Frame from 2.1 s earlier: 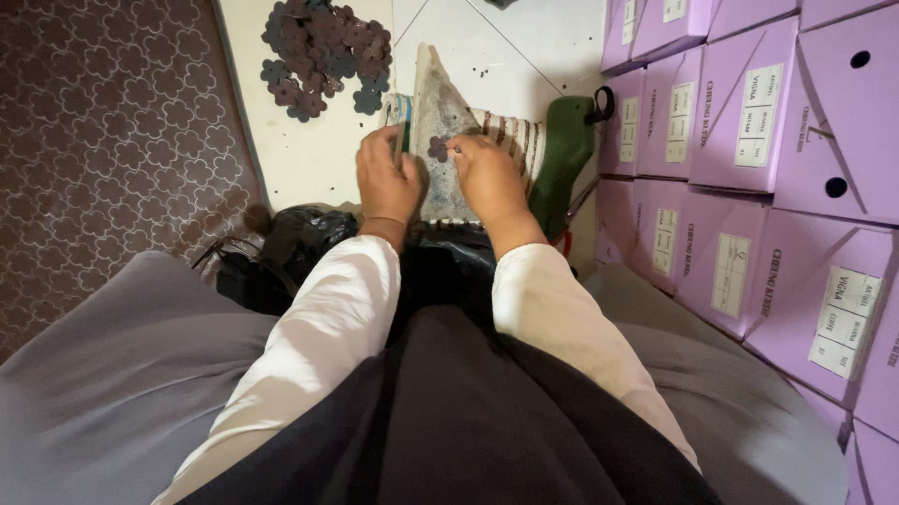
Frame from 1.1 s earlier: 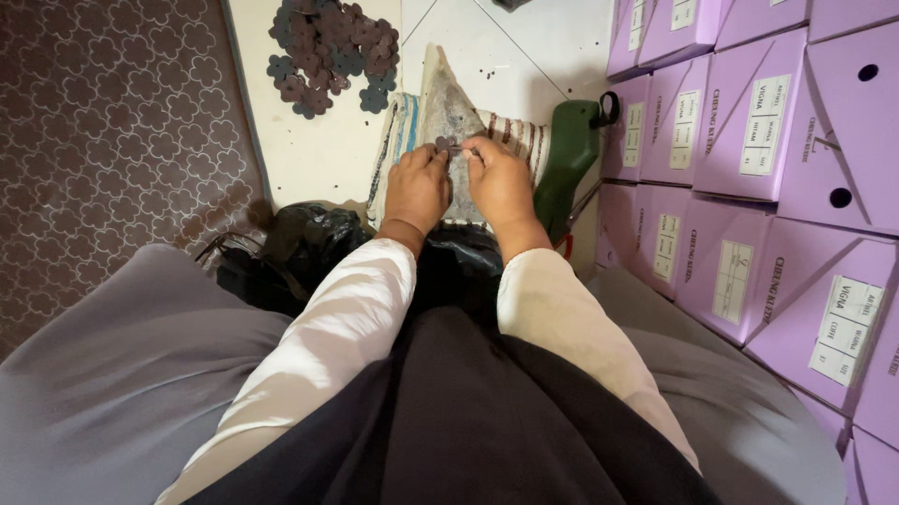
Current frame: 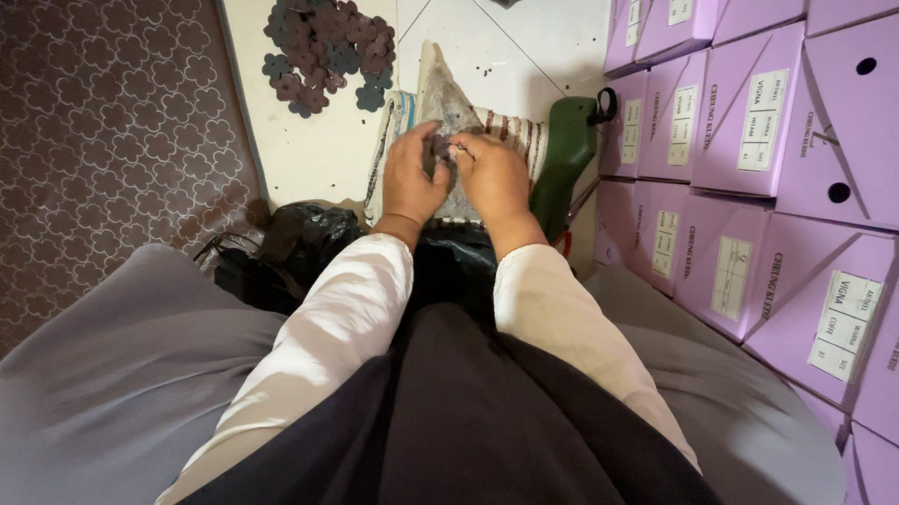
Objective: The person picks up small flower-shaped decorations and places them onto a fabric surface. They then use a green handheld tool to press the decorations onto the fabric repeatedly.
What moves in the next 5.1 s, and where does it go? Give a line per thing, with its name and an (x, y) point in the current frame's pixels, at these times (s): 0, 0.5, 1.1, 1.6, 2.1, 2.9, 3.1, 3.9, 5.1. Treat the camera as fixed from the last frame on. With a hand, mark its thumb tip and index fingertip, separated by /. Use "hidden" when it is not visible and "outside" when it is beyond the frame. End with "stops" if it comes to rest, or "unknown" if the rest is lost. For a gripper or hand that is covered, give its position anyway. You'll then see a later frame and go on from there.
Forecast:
green plastic shoe last: (565, 159) (565, 159) (564, 155) (574, 150) (500, 89) (476, 135) (505, 94) (473, 141) (475, 142)
brown leather flower cutout: (440, 146) (442, 145) (451, 144) (455, 145) (459, 139) (463, 137) (463, 137) hidden hidden
left hand: (439, 162)/(435, 129) (441, 153)/(443, 120) (445, 156)/(455, 143) (448, 155)/(457, 145) (456, 150)/(460, 138) (451, 148)/(453, 146) (452, 151)/(457, 141) (454, 152)/(447, 152) (452, 151)/(452, 146)
right hand: (453, 150)/(453, 141) (444, 152)/(444, 142) (554, 183)/(586, 191) (531, 179)/(561, 193) (465, 171)/(525, 119) (465, 201)/(514, 154) (464, 179)/(508, 142) (467, 207)/(515, 157) (469, 202)/(522, 140)

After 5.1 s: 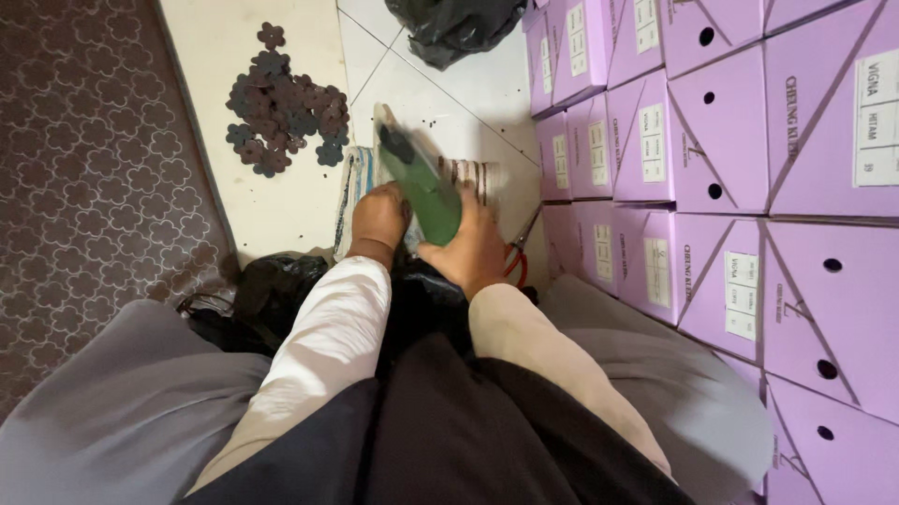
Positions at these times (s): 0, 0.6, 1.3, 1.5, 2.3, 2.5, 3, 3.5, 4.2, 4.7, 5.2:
green plastic shoe last: (421, 189) (509, 189) stops
thin metal hole punch: hidden (409, 194) (405, 188) (417, 188) (421, 180) (417, 173) (421, 166) (411, 169) (408, 175) (413, 181) (416, 179)
brown leather flower cutout: hidden (410, 188) (402, 192) (402, 194) (404, 172) (401, 159) (401, 150) (396, 156) (396, 162) stops
left hand: (404, 199)/(403, 195) (403, 198)/(409, 190) (399, 205)/(393, 176) (391, 204)/(388, 189) (397, 177)/(388, 161) (399, 162)/(397, 155) (394, 152)/(395, 148) (393, 162)/(391, 149) (393, 167)/(391, 153) (400, 176)/(401, 166) (396, 174)/(392, 160)
right hand: (424, 243)/(464, 183) (481, 233)/(518, 217) (416, 194)/(407, 181) (421, 194)/(412, 181) (426, 190)/(427, 180) (425, 186)/(433, 180) (427, 180)/(435, 181) (410, 180)/(424, 175) (407, 177)/(417, 175) (413, 172)/(422, 180) (408, 181)/(406, 195)

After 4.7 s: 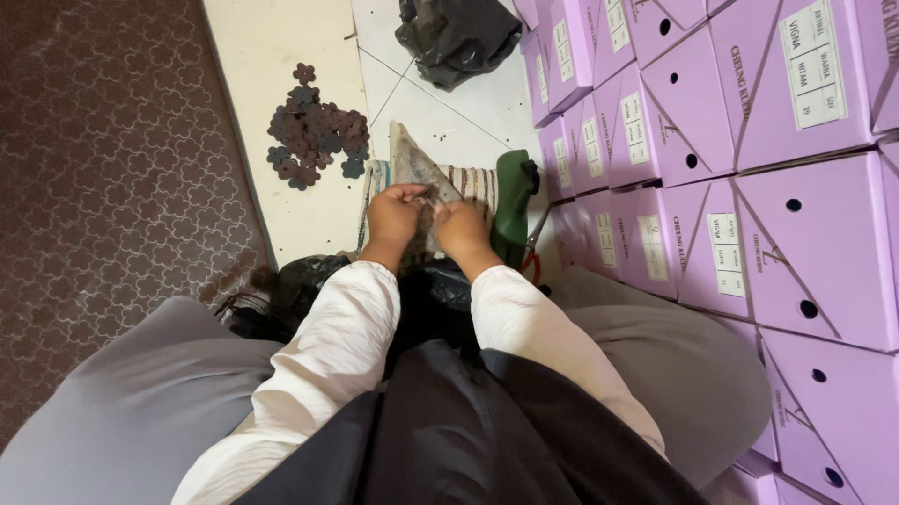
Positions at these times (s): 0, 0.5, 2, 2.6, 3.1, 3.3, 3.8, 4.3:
thin metal hole punch: (431, 201) (435, 199) (452, 186) (451, 185) (453, 183) (453, 180) stops
brown leather flower cutout: (423, 194) (423, 188) (430, 193) (432, 190) (438, 184) (435, 185) (435, 179) (432, 175)
left hand: (421, 199)/(422, 190) (418, 197)/(413, 184) (421, 198)/(425, 192) (425, 193)/(427, 192) (433, 192)/(437, 191) (431, 189)/(437, 188) (427, 188)/(432, 186) (430, 175)/(434, 177)
right hand: (431, 192)/(439, 199) (427, 202)/(427, 215) (434, 199)/(427, 192) (440, 193)/(447, 189) (442, 184)/(444, 183) stops

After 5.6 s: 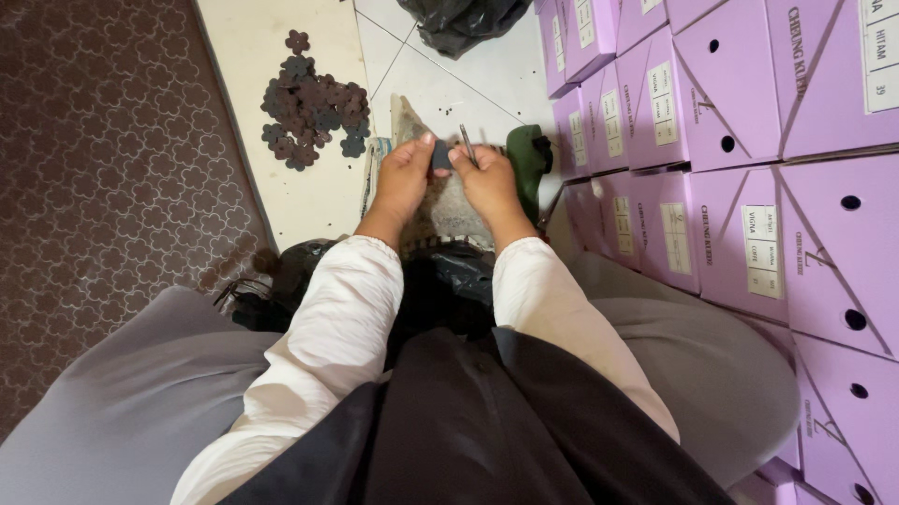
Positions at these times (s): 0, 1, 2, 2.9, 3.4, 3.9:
thin metal hole punch: (468, 146) (477, 150) (475, 196) (463, 198) (469, 180) (457, 149)
brown leather flower cutout: (441, 156) (428, 140) hidden hidden hidden hidden
brown leather flower cutout: hidden hidden hidden hidden (416, 249) (413, 145)
left hand: (429, 136)/(446, 150) (423, 153)/(422, 128) (453, 252)/(457, 256) (450, 305)/(451, 304) (436, 229)/(438, 242) (398, 158)/(411, 120)
right hand: (451, 151)/(451, 150) (459, 153)/(459, 135) (469, 195)/(461, 195) (456, 198)/(451, 195) (459, 180)/(457, 183) (426, 153)/(427, 145)

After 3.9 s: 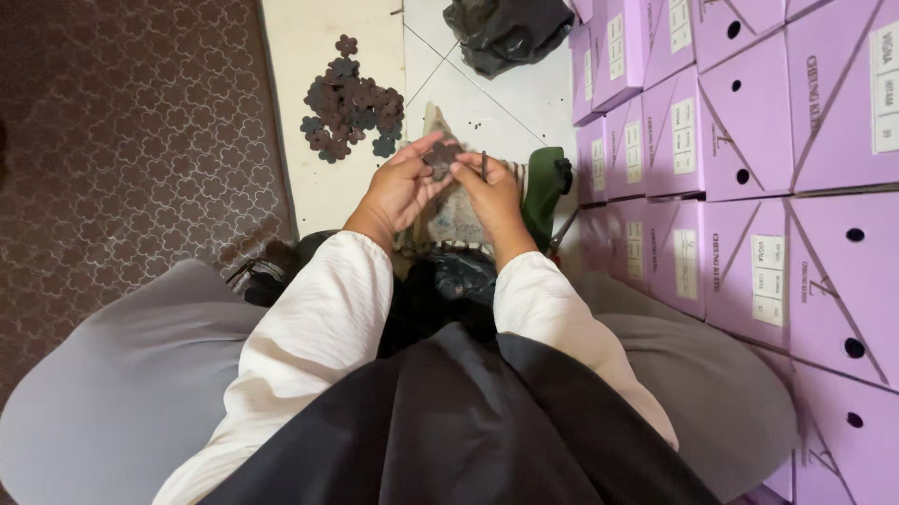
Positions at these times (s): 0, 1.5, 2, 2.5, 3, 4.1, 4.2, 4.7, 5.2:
thin metal hole punch: (483, 166) (491, 219) (495, 217) (486, 215) (486, 218) (460, 205) (458, 204) (456, 210) (458, 202)
brown leather flower cutout: (442, 157) (454, 207) (451, 210) (451, 210) (453, 210) (441, 200) stops
left hand: (427, 167)/(444, 134) (447, 206)/(441, 202) (474, 281)/(470, 293) (457, 247)/(457, 241) (451, 223)/(443, 202) (443, 227)/(442, 210) (443, 227)/(443, 209) (443, 228)/(442, 207) (432, 233)/(439, 208)
right hand: (454, 166)/(455, 158) (473, 212)/(478, 198) (482, 212)/(485, 191) (471, 205)/(469, 200) (473, 210)/(474, 199) (460, 210)/(457, 204) (461, 211)/(458, 206) (456, 214)/(454, 203) (460, 208)/(459, 200)

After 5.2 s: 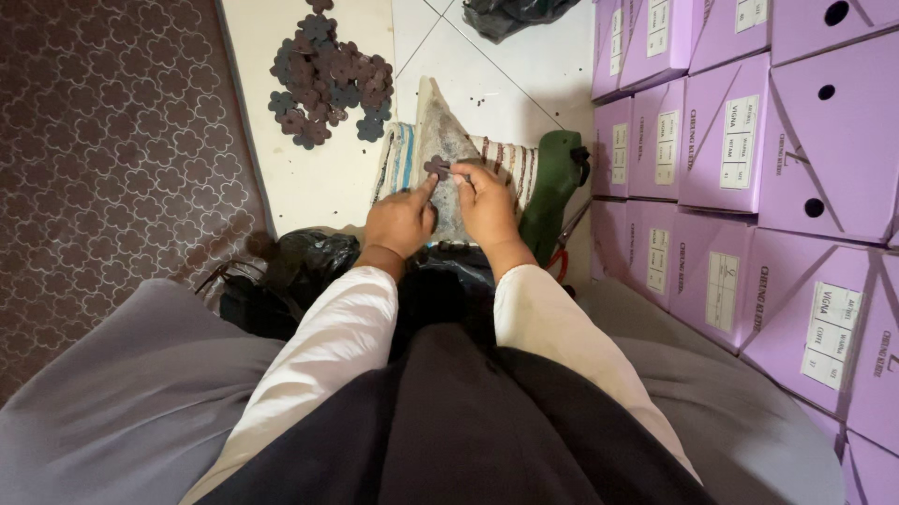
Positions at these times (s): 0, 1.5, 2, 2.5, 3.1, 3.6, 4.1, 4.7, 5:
left hand: (426, 205)/(433, 177) (434, 209)/(435, 173) (421, 202)/(426, 182) (425, 201)/(430, 181) (439, 205)/(439, 178) (390, 170)/(378, 158) (440, 179)/(442, 147) (438, 175)/(445, 164) (440, 174)/(444, 164)
right hand: (457, 178)/(456, 169) (456, 178)/(455, 168) (452, 172)/(453, 163) (449, 177)/(447, 169) (451, 187)/(446, 175) (447, 178)/(445, 168) (448, 179)/(440, 168) (531, 183)/(570, 173) (520, 214)/(561, 217)

